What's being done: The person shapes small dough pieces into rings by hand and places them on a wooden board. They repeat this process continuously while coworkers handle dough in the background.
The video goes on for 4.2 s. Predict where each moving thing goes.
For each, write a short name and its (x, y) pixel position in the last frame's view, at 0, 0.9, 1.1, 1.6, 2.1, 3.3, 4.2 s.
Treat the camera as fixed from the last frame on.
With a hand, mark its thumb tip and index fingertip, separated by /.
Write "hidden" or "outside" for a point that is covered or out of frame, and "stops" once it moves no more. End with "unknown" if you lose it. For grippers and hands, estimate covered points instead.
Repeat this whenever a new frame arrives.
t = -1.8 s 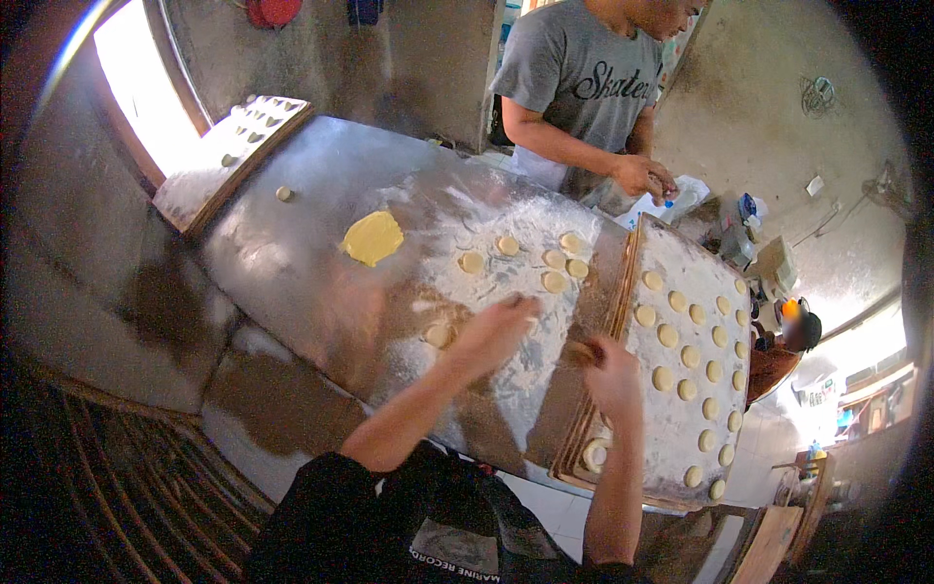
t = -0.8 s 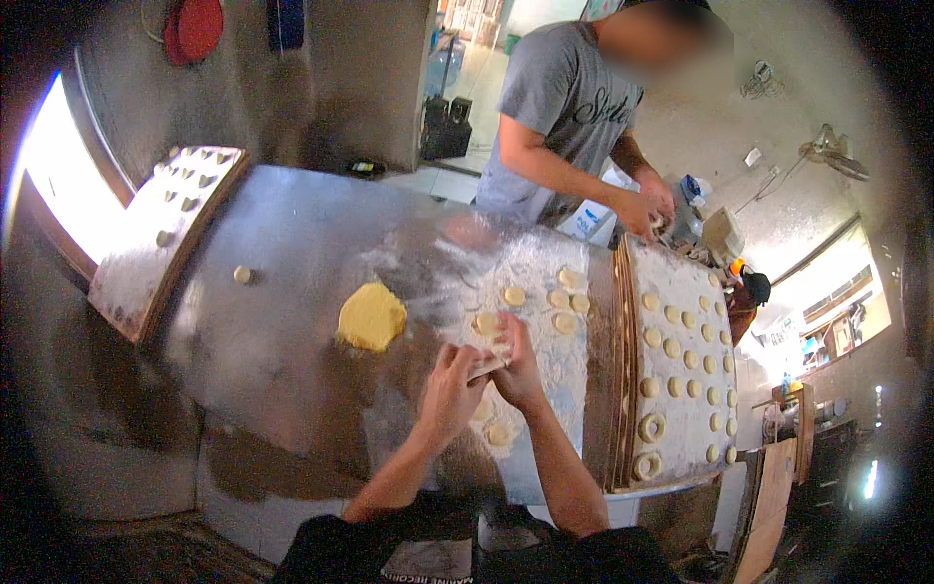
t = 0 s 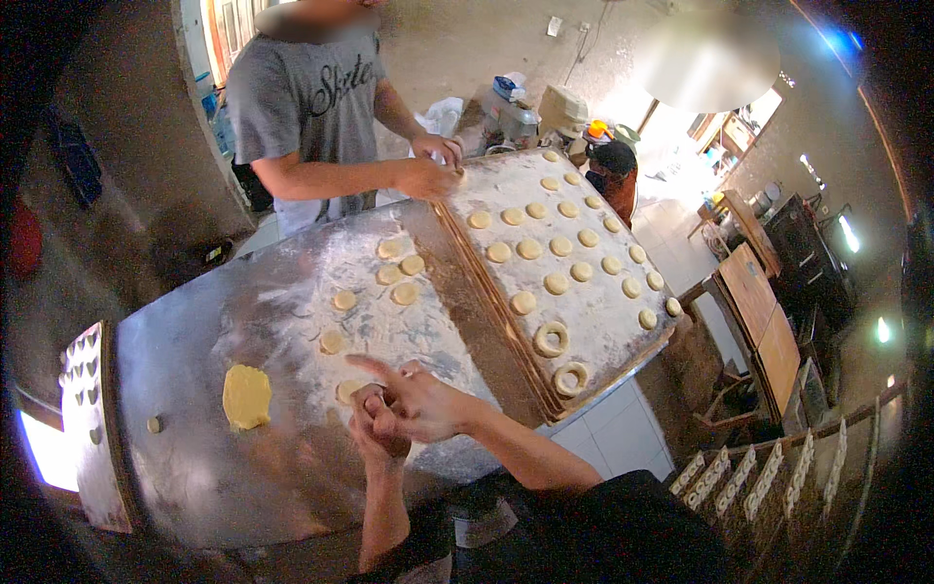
dough piece shaped into a ring: (388, 401) (616, 354) (622, 336) (602, 355) stops
dough piece shaped into a ring: hidden hidden hidden hidden (652, 313) (327, 376) (406, 383)
small round dough piece: hidden (650, 316) (650, 316) (650, 316) (633, 275) (396, 398) (396, 398)
left hand: (378, 396)/(375, 388) (596, 340)/(595, 330) (609, 318)/(597, 302) (591, 350)/(578, 318) (636, 293)/(632, 280) (343, 379)/(335, 373) (379, 372)/(380, 362)
right hand: (386, 413)/(365, 366) (626, 334)/(589, 317) (623, 307)/(615, 297) (603, 348)/(612, 316) (634, 315)/(643, 304) (350, 368)/(342, 350) (427, 353)/(385, 329)

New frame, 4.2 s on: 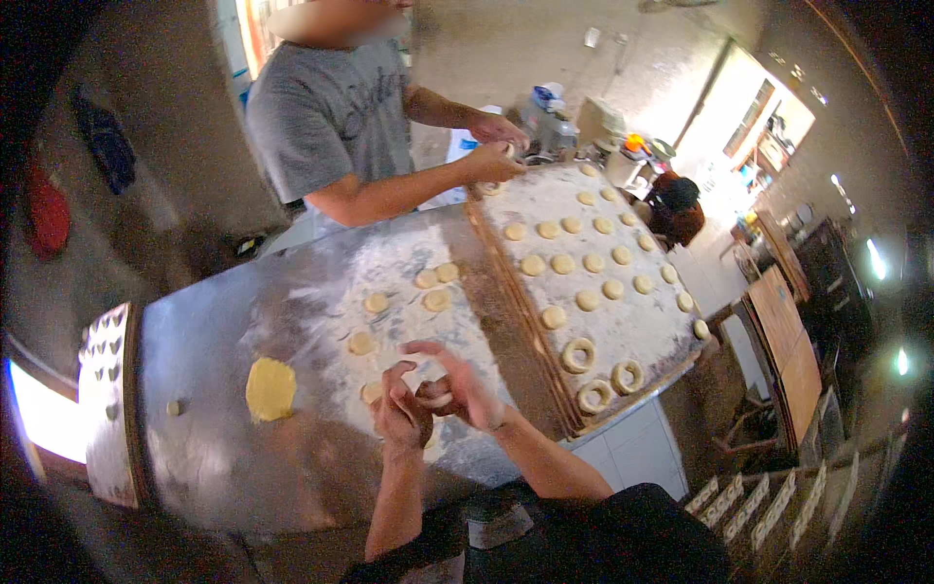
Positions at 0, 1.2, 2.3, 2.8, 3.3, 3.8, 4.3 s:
dough piece shaped into a ring: (433, 391) (624, 338) (612, 339) stops
dough piece shaped into a ring: hidden hidden (465, 325) (396, 347) (331, 377) (367, 404) (490, 386)
small round dough piece: hidden hidden (430, 358) hidden hidden hidden (392, 373)
left hand: (407, 378)/(408, 368) (619, 301)/(606, 293) (444, 361)/(433, 349) (397, 358)/(386, 347) (357, 384)/(332, 361) (366, 393)/(350, 377) (475, 380)/(471, 370)
right hand: (457, 363)/(416, 336) (630, 292)/(618, 280) (461, 325)/(453, 309) (410, 340)/(410, 330) (337, 369)/(334, 340) (370, 371)/(364, 352) (501, 388)/(490, 360)

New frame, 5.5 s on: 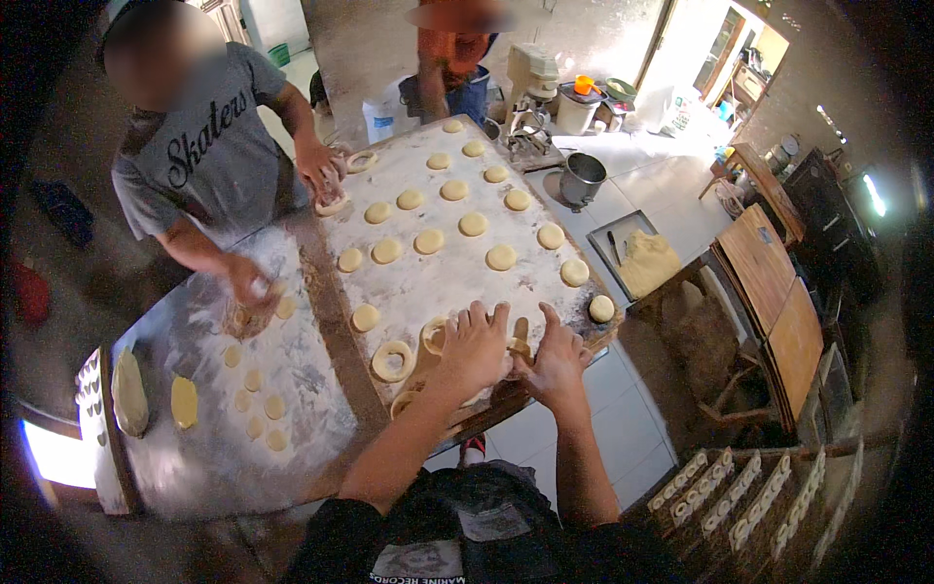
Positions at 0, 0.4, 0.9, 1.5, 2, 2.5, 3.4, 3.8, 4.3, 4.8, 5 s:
dough piece shaped into a ring: (601, 308) (601, 302) (306, 337) (243, 373) (207, 398) (235, 401) (496, 307) (497, 300) (490, 312) stops
dough piece shaped into a ring: (575, 272) (575, 272) (575, 272) (575, 272) (575, 272) (575, 272) (575, 272) (575, 272) (572, 269) (385, 283) (267, 352)
small round dough piece: (501, 257) (408, 312) (310, 372) (301, 416) stops
small round dough piece: hidden hidden hidden hidden hidden hidden (549, 230) (549, 230) (549, 232) (330, 269) (237, 376)
left hand: (503, 360)/(498, 311) (510, 256)/(499, 242) (324, 373)/(321, 365) (254, 379)/(252, 372) (223, 393)/(204, 378) (237, 387)/(246, 376) (482, 267)/(479, 264) (488, 304)/(470, 260) (537, 240)/(530, 230) (356, 282)/(350, 267) (249, 366)/(244, 356)
right hand: (517, 357)/(548, 306) (603, 303)/(617, 301) (326, 334)/(322, 318) (267, 369)/(265, 355) (226, 388)/(221, 373) (237, 361)/(239, 352) (498, 265)/(492, 255) (497, 315)/(518, 256) (576, 266)/(590, 260) (406, 283)/(395, 262) (279, 345)/(279, 334)

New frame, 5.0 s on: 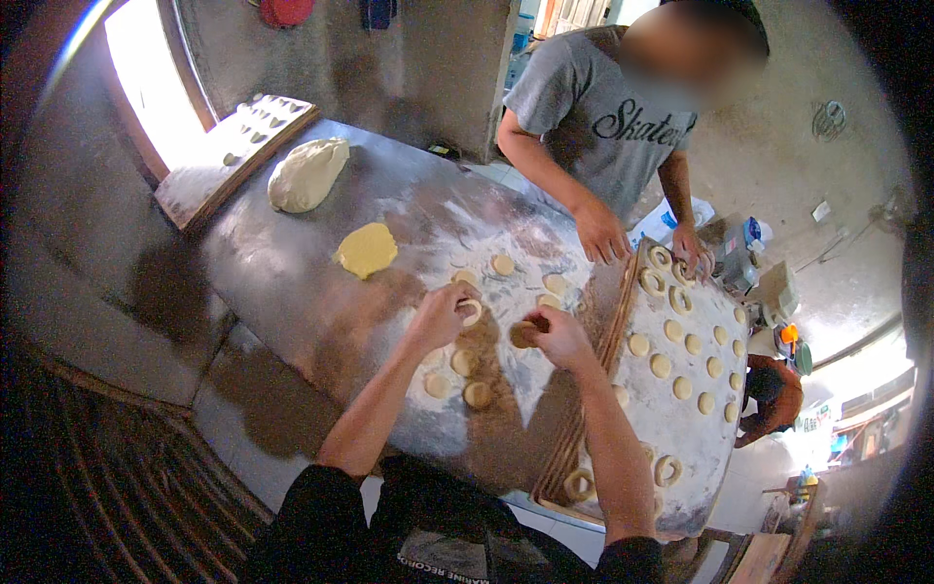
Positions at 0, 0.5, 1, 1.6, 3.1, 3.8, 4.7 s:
dough piece shaped into a ring: (524, 334) (486, 319) (458, 298) (585, 432) (678, 513) stops
dough piece shaped into a ring: hidden hidden hidden hidden hidden (447, 352) (444, 323)
small round dough piece: (468, 311) (438, 289) hidden hidden hidden hidden hidden
left hand: (478, 312)/(480, 298) (464, 314)/(462, 302) (454, 308)/(452, 281) (571, 398)/(568, 390) (668, 503)/(695, 476) (447, 369)/(445, 361) (444, 342)/(451, 323)
right hand: (527, 333)/(530, 323) (492, 327)/(503, 312) (460, 317)/(468, 289) (620, 411)/(610, 374) (683, 506)/(711, 500) (464, 364)/(475, 354) (467, 334)/(473, 321)

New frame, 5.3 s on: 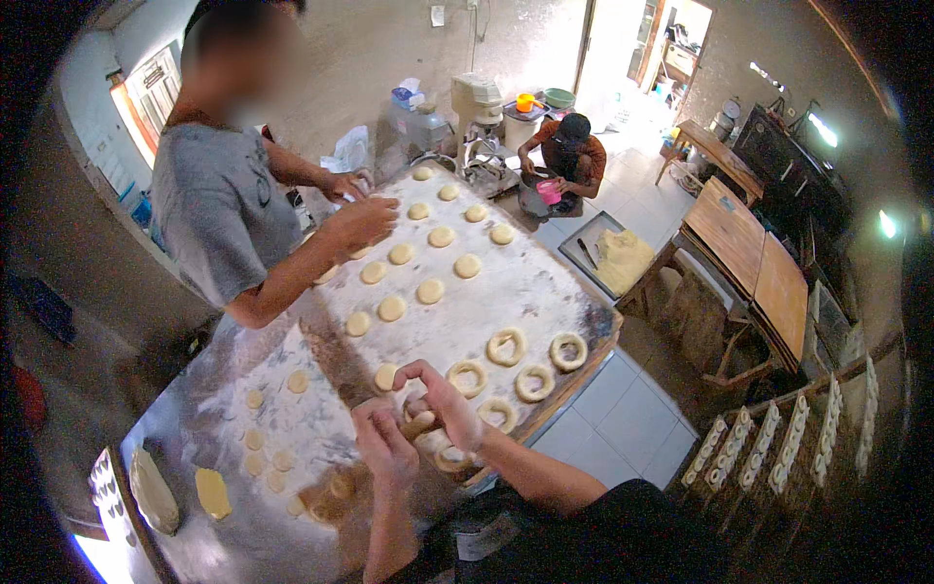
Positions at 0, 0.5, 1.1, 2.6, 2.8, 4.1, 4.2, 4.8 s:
dough piece shaped into a ring: (419, 423) (602, 311) stops
dough piece shaped into a ring: hidden hidden hidden (296, 490) (307, 498) (542, 311) (539, 320) (539, 320)
small round dough piece: hidden hidden hidden hidden (466, 266) (466, 266) (466, 266) (383, 369)
left hand: (381, 409)/(384, 405) (581, 300)/(573, 296) (584, 318)/(567, 287) (289, 498)/(267, 485) (283, 508)/(278, 493) (529, 274)/(516, 271) (523, 275)/(500, 262) (477, 269)/(467, 261)
right hand: (393, 424)/(388, 388) (614, 294)/(582, 280) (591, 321)/(614, 285) (290, 490)/(280, 471) (291, 482)/(283, 469) (537, 270)/(544, 249) (536, 282)/(550, 245) (504, 230)/(509, 228)

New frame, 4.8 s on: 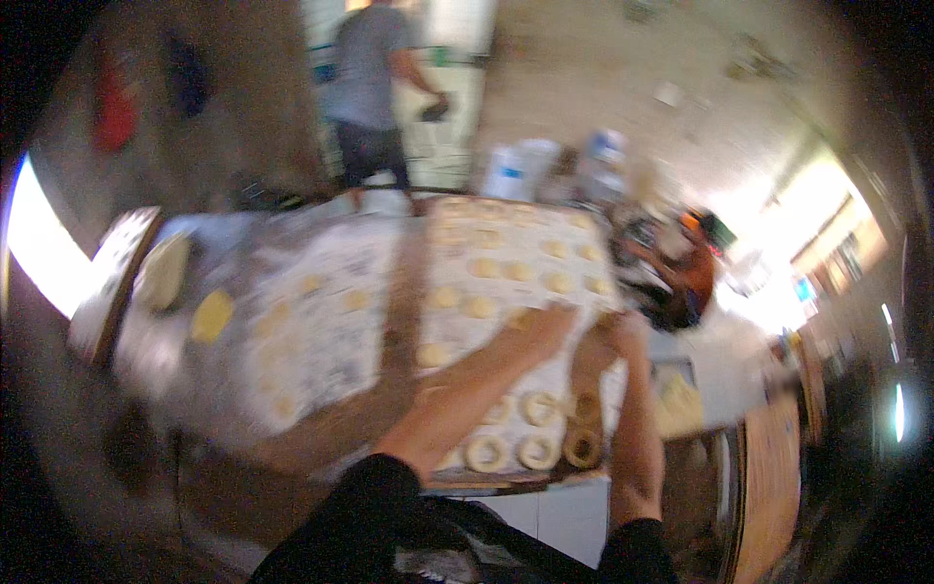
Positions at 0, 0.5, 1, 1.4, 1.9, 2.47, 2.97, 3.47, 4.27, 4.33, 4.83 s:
dough piece shaped into a ring: (607, 320) (345, 319) (270, 327) (242, 325) (269, 356) (513, 398) (639, 404) (623, 403) (610, 406) stops
small round dough piece: hidden hidden hidden hidden (599, 287) (599, 287) (599, 287) (599, 287) (330, 338) (332, 339) (303, 335)
small round dough piece: (435, 347) (332, 362) (295, 370) (295, 370) hidden hidden hidden hidden hidden hidden hidden
small round dough piece: hidden hidden hidden hidden (560, 284) (560, 284) (560, 284) (560, 284) (339, 368) (334, 363) (308, 373)
left hand: (568, 332)/(565, 319) (342, 364)/(348, 345) (287, 342)/(286, 336) (262, 335)/(249, 316) (276, 345)/(291, 347) (488, 363)/(490, 361) (641, 367)/(632, 350) (606, 383)/(606, 346) (337, 379)/(339, 365) (333, 377)/(333, 363) (289, 340)/(288, 331)
right hand: (610, 318)/(614, 319) (356, 320)/(361, 307) (296, 333)/(299, 320) (261, 330)/(266, 304) (264, 336)/(288, 306) (538, 370)/(514, 345) (654, 368)/(648, 362) (615, 399)/(650, 373) (339, 331)/(340, 313) (333, 335)/(332, 320) (296, 335)/(302, 316)

